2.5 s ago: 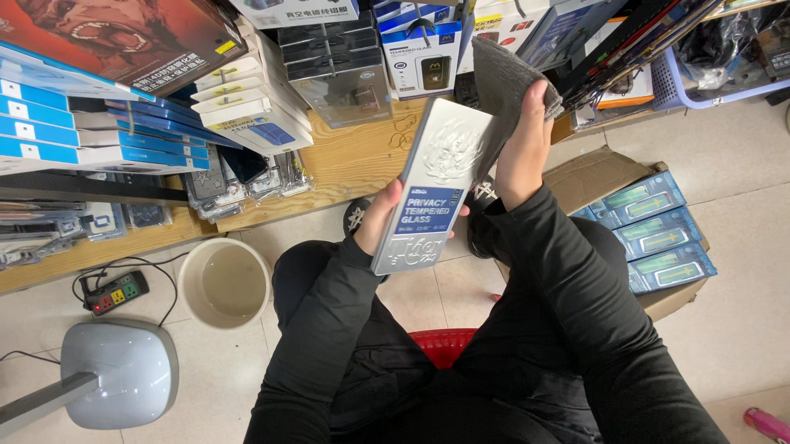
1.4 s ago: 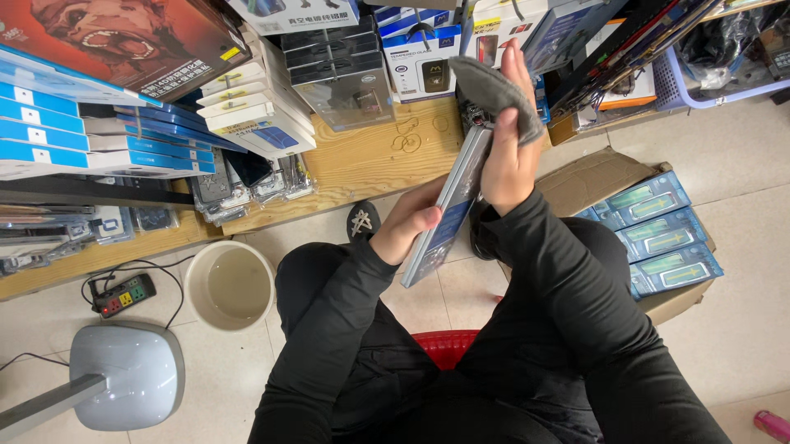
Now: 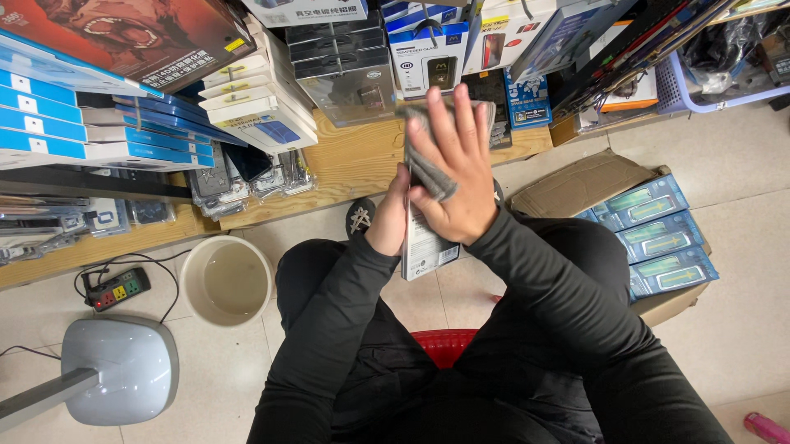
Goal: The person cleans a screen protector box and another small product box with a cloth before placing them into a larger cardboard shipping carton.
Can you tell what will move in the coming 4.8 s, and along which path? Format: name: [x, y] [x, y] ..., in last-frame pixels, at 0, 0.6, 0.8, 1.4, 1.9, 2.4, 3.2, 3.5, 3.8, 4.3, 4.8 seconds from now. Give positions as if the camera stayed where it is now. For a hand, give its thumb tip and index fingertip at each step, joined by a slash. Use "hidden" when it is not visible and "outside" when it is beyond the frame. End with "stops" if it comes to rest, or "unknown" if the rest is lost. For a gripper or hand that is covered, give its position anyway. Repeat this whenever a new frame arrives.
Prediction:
silver privacy tempered glass box: [434, 195] [367, 155] [413, 182] [396, 175] [438, 207] [434, 204] [366, 159] [333, 148] [320, 145] [429, 195] [399, 173]
gray cleaning cloth: [442, 148] [385, 208] [419, 177] [392, 200] [474, 140] [445, 140] [383, 215] [372, 235] [380, 232] [431, 145] [396, 173]
left hand: [404, 165]/[440, 135] [317, 148]/[362, 107] [336, 142]/[383, 126] [324, 153]/[369, 123] [414, 179]/[455, 165] [403, 164]/[448, 145] [313, 146]/[362, 110] [283, 141]/[318, 96] [260, 134]/[301, 95] [393, 153]/[424, 137] [367, 155]/[395, 122]
right hand: [410, 196]/[410, 120] [362, 269]/[342, 216] [382, 235]/[378, 168] [369, 263]/[346, 218] [463, 143]/[463, 82] [415, 201]/[405, 126] [366, 283]/[338, 229] [362, 302]/[331, 255] [389, 297]/[345, 252] [425, 213]/[397, 137] [386, 232]/[362, 178]

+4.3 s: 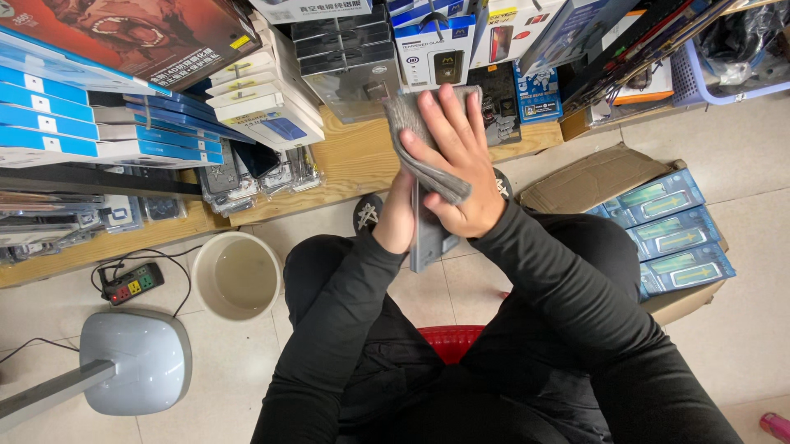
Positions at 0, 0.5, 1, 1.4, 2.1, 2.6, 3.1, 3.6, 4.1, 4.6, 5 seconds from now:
silver privacy tempered glass box: [432, 191] [401, 169] [326, 150] [336, 158] [324, 151] [383, 156] [429, 184] [395, 162] [454, 210] [448, 204] [419, 178]
gray cleaning cloth: [432, 142] [397, 170] [367, 231] [391, 211] [435, 171] [424, 152] [483, 118] [394, 197] [483, 135] [485, 137] [492, 115]
left hand: [395, 150]/[426, 133] [369, 152]/[398, 118] [270, 134]/[328, 102] [287, 143]/[336, 108] [264, 140]/[304, 102] [345, 146]/[375, 111] [420, 170]/[422, 119] [361, 145]/[412, 130] [462, 215]/[462, 150] [450, 222]/[461, 156] [391, 171]/[414, 133]
right hand: [427, 210]/[398, 134] [388, 230]/[364, 175] [370, 285]/[339, 244] [387, 263]/[362, 214] [450, 155]/[419, 148] [424, 178]/[417, 124] [519, 111]/[507, 84] [379, 249]/[366, 193] [498, 152]/[454, 116] [502, 146]/[455, 119] [503, 136]/[485, 70]

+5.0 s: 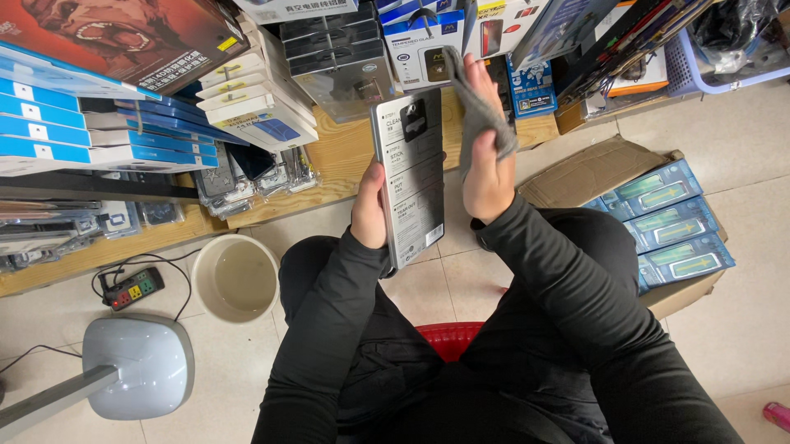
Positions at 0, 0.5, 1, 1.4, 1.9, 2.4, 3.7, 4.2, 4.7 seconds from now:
silver privacy tempered glass box: [411, 176] [388, 164] [315, 146] [290, 150] [304, 180] [332, 183] [439, 170] [452, 174] [423, 183]
gray cleaning cloth: [479, 111] [393, 174] [369, 234] [415, 198] [410, 220] [417, 213] [480, 134] [479, 121] [419, 145]
left hand: [382, 170]/[405, 132] [338, 149]/[387, 129] [251, 143]/[305, 93] [234, 181]/[265, 106] [278, 193]/[280, 129] [315, 189]/[292, 141] [462, 203]/[411, 123] [457, 240]/[445, 144] [386, 150]/[414, 132]
right hand: [491, 132]/[471, 66] [376, 236]/[357, 176] [366, 289]/[336, 251] [441, 177]/[418, 163] [420, 190]/[404, 172] [424, 169]/[399, 165] [496, 167]/[477, 92] [505, 120]/[449, 98] [389, 213]/[379, 136]

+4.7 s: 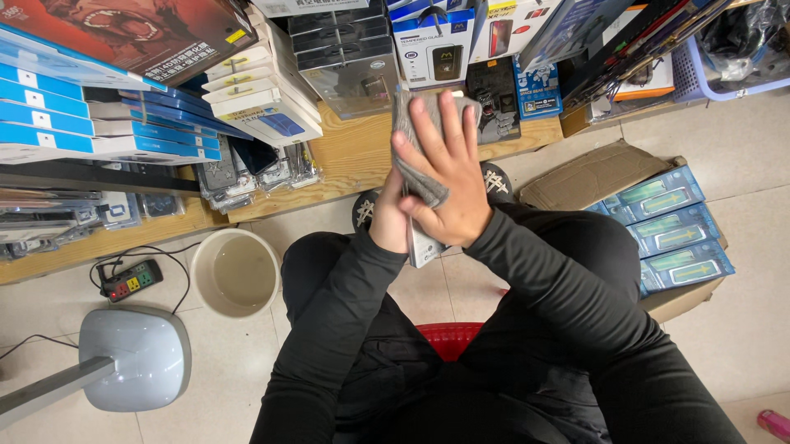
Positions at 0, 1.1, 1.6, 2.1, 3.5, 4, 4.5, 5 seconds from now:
silver privacy tempered glass box: [431, 183] [435, 173] [354, 136] [339, 141] [436, 185] [443, 189] [426, 201] [446, 194]
gray cleaning cloth: [430, 144] [491, 108] [416, 191] [394, 221] [450, 135] [506, 91] [491, 99] [478, 147]
left hand: [394, 149]/[423, 131] [386, 131]/[409, 135] [309, 124]/[331, 126] [317, 130]/[366, 127] [405, 149]/[447, 140] [406, 171]/[462, 148] [382, 211]/[443, 162] [433, 222]/[451, 157]
right hand: [397, 212]/[390, 134] [505, 114]/[476, 58] [426, 210]/[389, 165] [414, 263]/[373, 220] [408, 194]/[409, 122] [542, 67]/[544, 62] [543, 68]/[534, 59] [510, 202]/[456, 132]

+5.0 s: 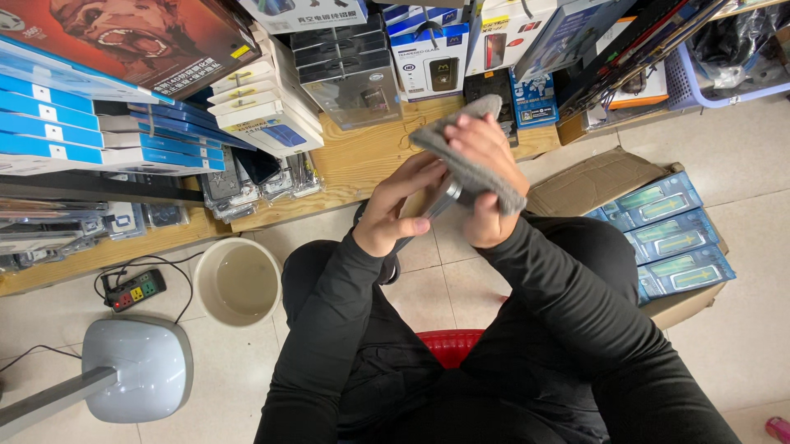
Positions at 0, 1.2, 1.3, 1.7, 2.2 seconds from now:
silver privacy tempered glass box: [441, 201] [398, 159] [420, 173] [497, 208] [739, 302]
gray cleaning cloth: [469, 155] [468, 271] [469, 275] [542, 312] [684, 332]
left hand: [429, 228]/[445, 165] [362, 135]/[359, 136] [403, 135]/[402, 131] [447, 178]/[468, 153] [448, 217]/[446, 212]
right hand: [500, 208]/[448, 142] [452, 248]/[450, 242] [452, 247]/[450, 243] [529, 289]/[518, 285] [706, 308]/[701, 308]

